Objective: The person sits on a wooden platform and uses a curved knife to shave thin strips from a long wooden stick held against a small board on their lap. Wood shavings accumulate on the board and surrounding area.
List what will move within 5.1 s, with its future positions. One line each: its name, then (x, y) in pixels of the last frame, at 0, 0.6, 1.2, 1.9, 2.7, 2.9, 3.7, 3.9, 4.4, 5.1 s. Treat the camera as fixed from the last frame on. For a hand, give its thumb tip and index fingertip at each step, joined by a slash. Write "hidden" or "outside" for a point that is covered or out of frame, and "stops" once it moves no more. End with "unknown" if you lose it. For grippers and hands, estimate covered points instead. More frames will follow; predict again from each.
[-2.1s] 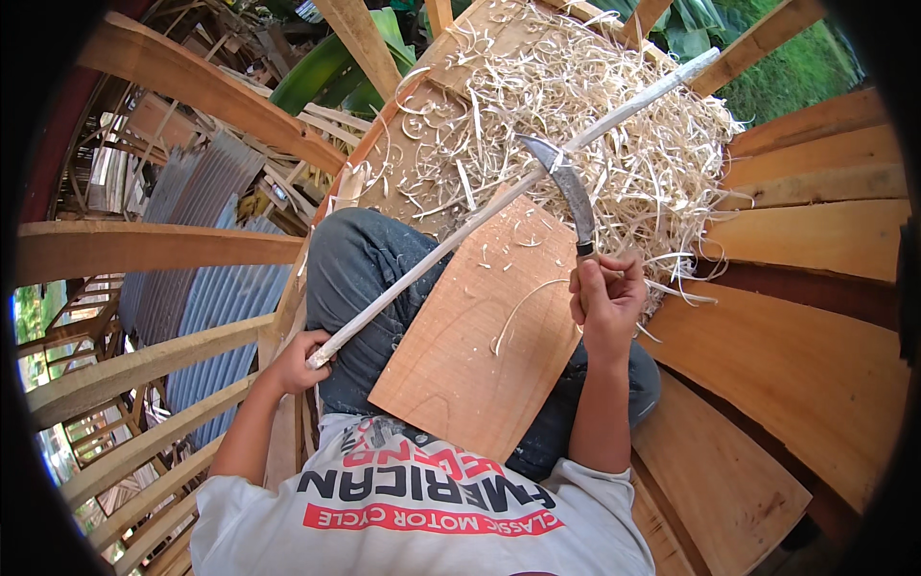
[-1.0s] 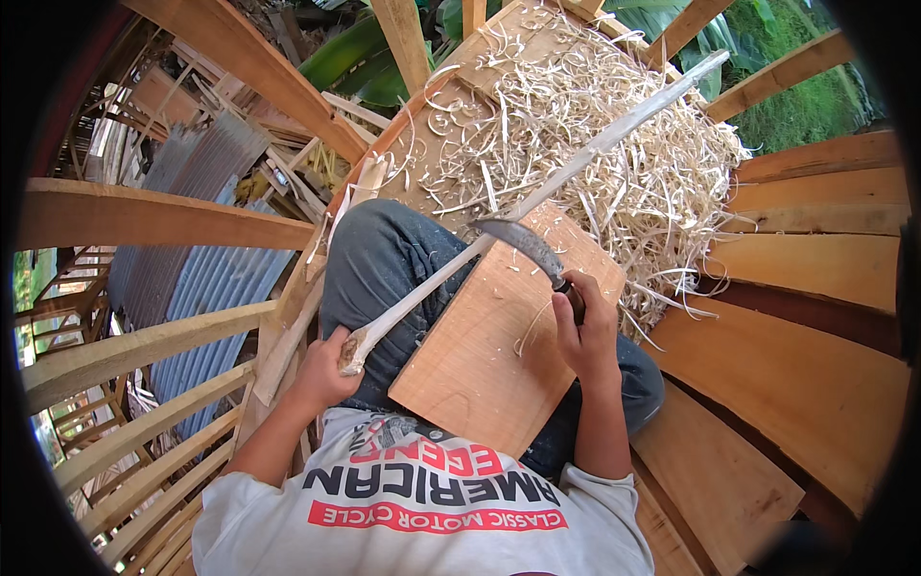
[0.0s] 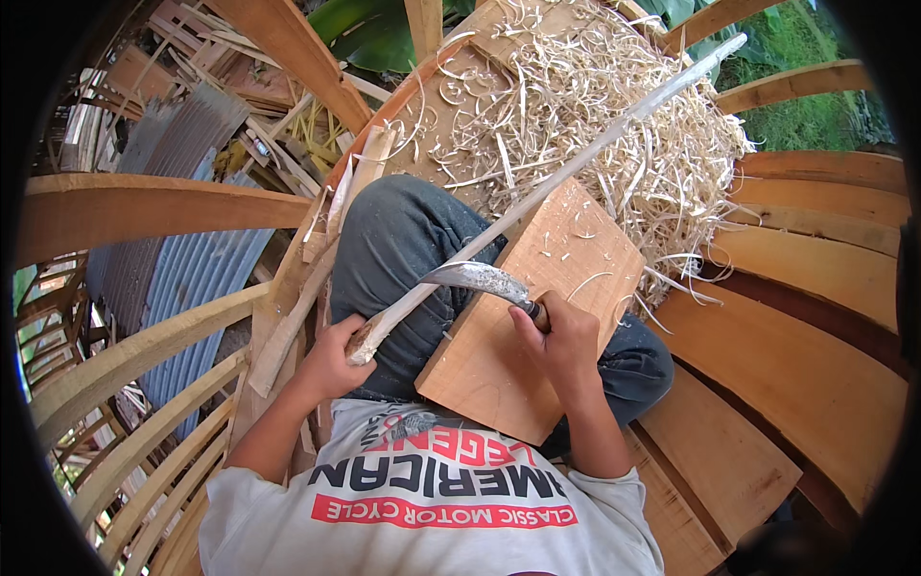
long pale wooden stick: (535, 197) (532, 199) (527, 195) (525, 193) (514, 179) (505, 175) (500, 172) stops
curved knife: (497, 284) (514, 252) (528, 237) (582, 192) (544, 193) (549, 177) (518, 210) (536, 166) (544, 163) (555, 135)
right hand: (516, 311)/(542, 319) (530, 279)/(565, 297) (542, 263)/(575, 276) (594, 226)/(617, 256) (556, 226)/(586, 250) (567, 205)/(597, 228) (544, 234)/(576, 258) (549, 201)/(581, 229) (540, 203)/(573, 225) (543, 183)/(577, 202)

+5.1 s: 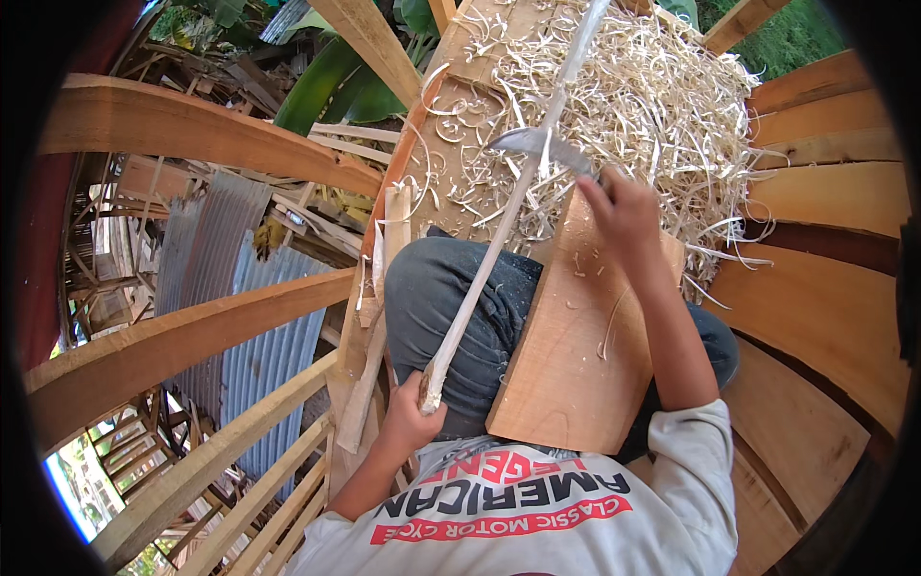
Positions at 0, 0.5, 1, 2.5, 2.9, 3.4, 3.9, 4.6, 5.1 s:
long pale wooden stick: (518, 194) (520, 166) (540, 158) (490, 140) (476, 148) (468, 161) (495, 159) (497, 188) (481, 196)
curved knife: (558, 153) (560, 136) (582, 130) (640, 133) (607, 180) (610, 193) (634, 178) (535, 285) (505, 335)
left hand: (439, 398)/(427, 393) (432, 398)/(426, 390) (420, 398)/(423, 396) (409, 394)/(417, 390) (411, 394)/(419, 388) (416, 393)/(423, 389) (451, 388)/(432, 380) (461, 395)/(436, 373) (464, 405)/(455, 364)
right hand: (560, 206)/(599, 214) (557, 184)/(591, 196) (582, 172)/(610, 188) (659, 186)/(646, 193) (627, 207)/(630, 201) (625, 228)/(626, 226) (646, 214)/(655, 218) (551, 303)/(580, 294) (521, 351)/(557, 333)

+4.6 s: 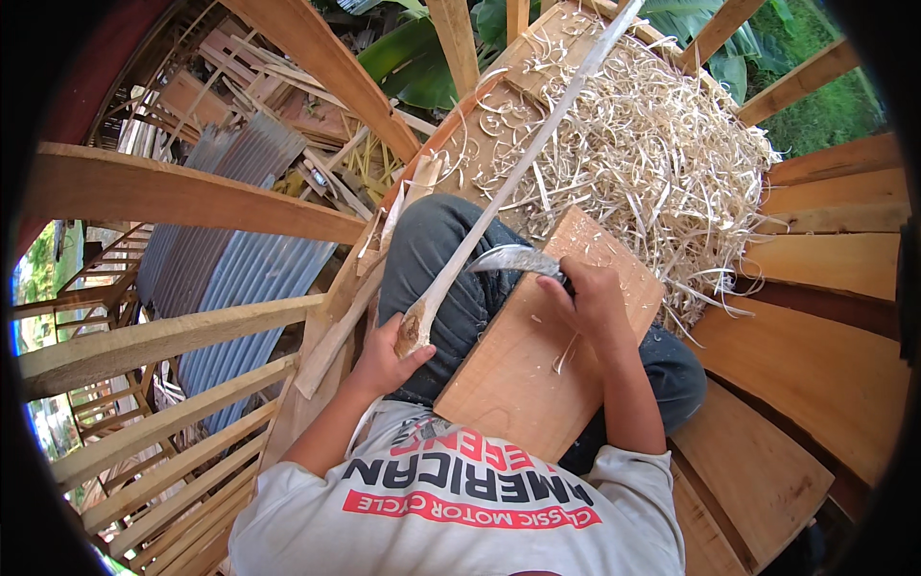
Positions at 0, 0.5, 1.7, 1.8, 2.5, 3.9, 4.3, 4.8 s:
long pale wooden stick: (518, 173) (504, 169) (593, 177) (593, 178) (639, 220) (611, 182) (636, 208) (627, 178)
curved knife: (530, 261) (492, 295) (539, 288) (541, 286) (724, 223) (557, 282) (599, 268) (558, 287)
left hand: (434, 349)/(416, 326) (438, 347)/(438, 316) (493, 364)/(495, 342) (494, 367)/(495, 343) (507, 401)/(506, 378) (525, 371)/(494, 317) (538, 397)/(511, 342) (532, 365)/(490, 306)
right hand: (540, 279)/(568, 280) (503, 313)/(540, 307) (541, 314)/(587, 313) (545, 311)/(592, 310) (698, 239)/(688, 260) (557, 304)/(599, 302) (623, 270)/(648, 284) (565, 306)/(602, 301)

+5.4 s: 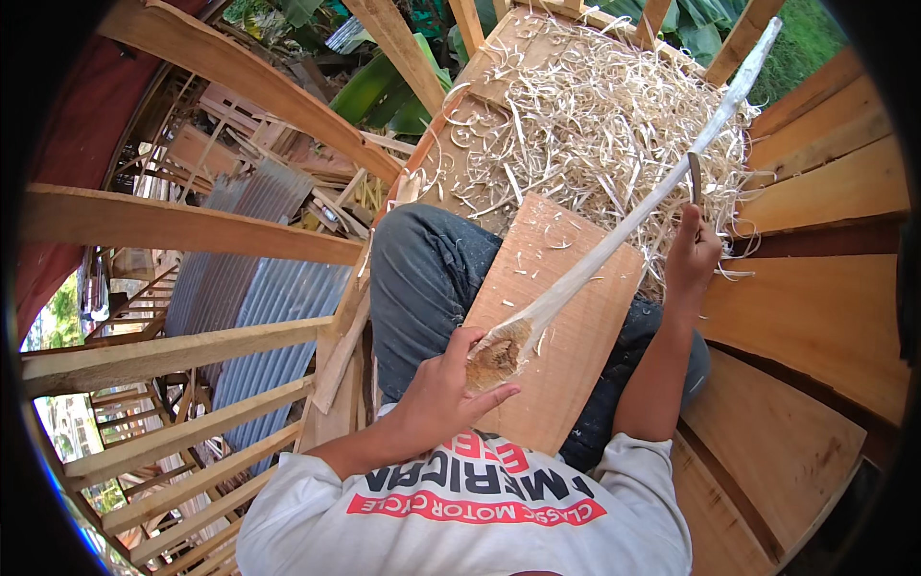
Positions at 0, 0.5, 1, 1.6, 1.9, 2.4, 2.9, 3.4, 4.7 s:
long pale wooden stick: (640, 213) (559, 165) (639, 216) (592, 176) (606, 190) (610, 183) (666, 235) (544, 165) (576, 181)
curved knife: (695, 184) (526, 271) (708, 178) (567, 251) (695, 190) (583, 248) (757, 199) (519, 261) (550, 265)
left hand: (513, 384)/(482, 330) (492, 349)/(473, 300) (509, 385)/(499, 337) (503, 353)/(493, 308) (495, 364)/(489, 321) (508, 352)/(510, 318) (509, 388)/(511, 356) (496, 338)/(467, 286) (507, 359)/(466, 298)
right hand: (689, 204)/(678, 238) (523, 292)/(574, 279) (684, 202)/(677, 236) (557, 265)/(609, 266) (673, 207)/(671, 241) (571, 261)/(622, 261) (734, 210)/(712, 249) (519, 281)/(567, 277) (548, 279)/(606, 272)

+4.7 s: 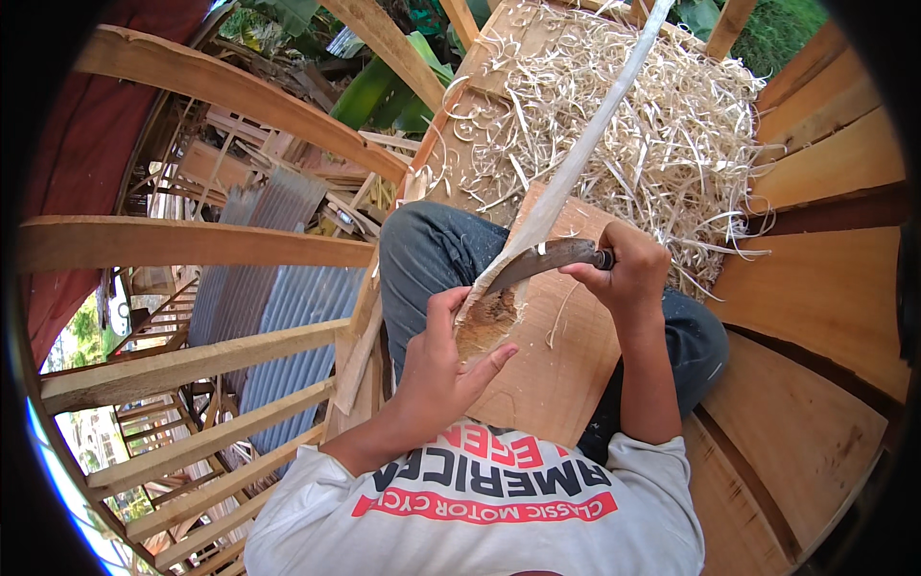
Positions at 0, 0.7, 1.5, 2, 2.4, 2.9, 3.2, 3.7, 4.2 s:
long pale wooden stick: (573, 166) (541, 170) (645, 220) (542, 165) (595, 188) (672, 241) (505, 162) (600, 174) (634, 216)
curved knife: (555, 253) (623, 202) (718, 160) (523, 265) (585, 242) (780, 183) (608, 199) (589, 225) (779, 172)
left hand: (513, 352)/(470, 293) (496, 345)/(457, 292) (516, 389)/(499, 338) (489, 344)/(461, 290) (510, 369)/(493, 309) (515, 409)/(515, 353) (446, 319)/(460, 289) (512, 346)/(503, 309) (491, 376)/(493, 334)
right hand: (553, 268)/(614, 258) (623, 219)/(642, 236) (693, 180)/(689, 211) (522, 282)/(573, 268) (579, 251)/(629, 242) (762, 194)/(734, 233) (597, 213)/(618, 231) (581, 241)/(634, 242) (752, 185)/(732, 229)

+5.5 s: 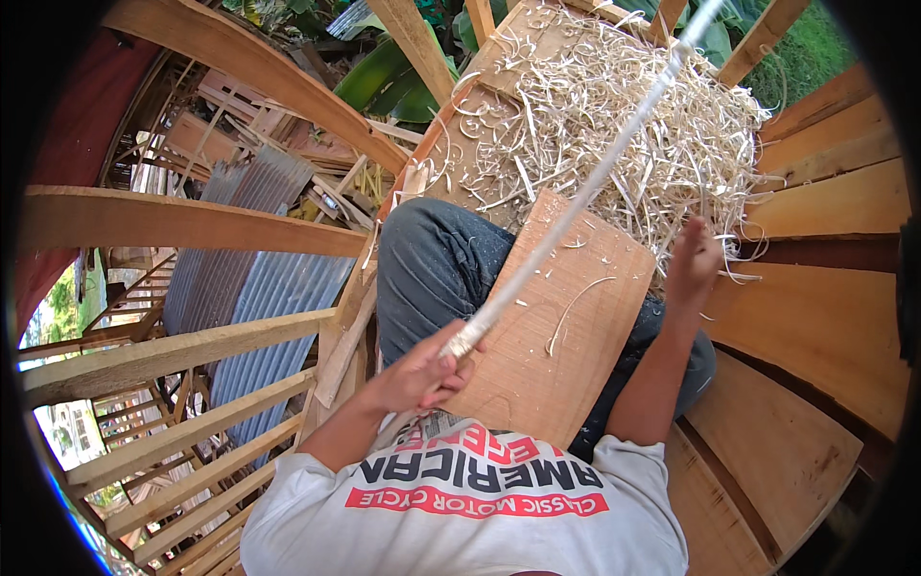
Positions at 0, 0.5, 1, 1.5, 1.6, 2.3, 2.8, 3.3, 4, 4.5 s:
long pale wooden stick: (593, 184) (574, 169) (660, 219) (544, 164) (549, 174) (657, 228) (518, 153) (618, 192) (509, 162) (587, 176)
curved knife: (704, 210) (535, 280) (696, 202) (508, 272) (522, 270) (706, 194) (524, 255) (610, 222) (549, 225) (568, 236)
left hand: (453, 355)/(486, 350) (456, 331)/(506, 328) (498, 374)/(535, 373) (457, 324)/(486, 307) (475, 333)/(490, 307) (518, 395)/(519, 366) (427, 310)/(469, 307) (490, 354)/(522, 341) (406, 302)/(458, 312) (475, 330)/(513, 329)
right hand: (688, 216)/(674, 250) (528, 292)/(587, 275) (696, 221)/(688, 251) (505, 293)/(556, 284) (517, 287)/(568, 280) (713, 210)/(699, 243) (529, 268)/(568, 272) (589, 242)/(631, 255) (558, 240)/(583, 257) (559, 249)/(608, 249)

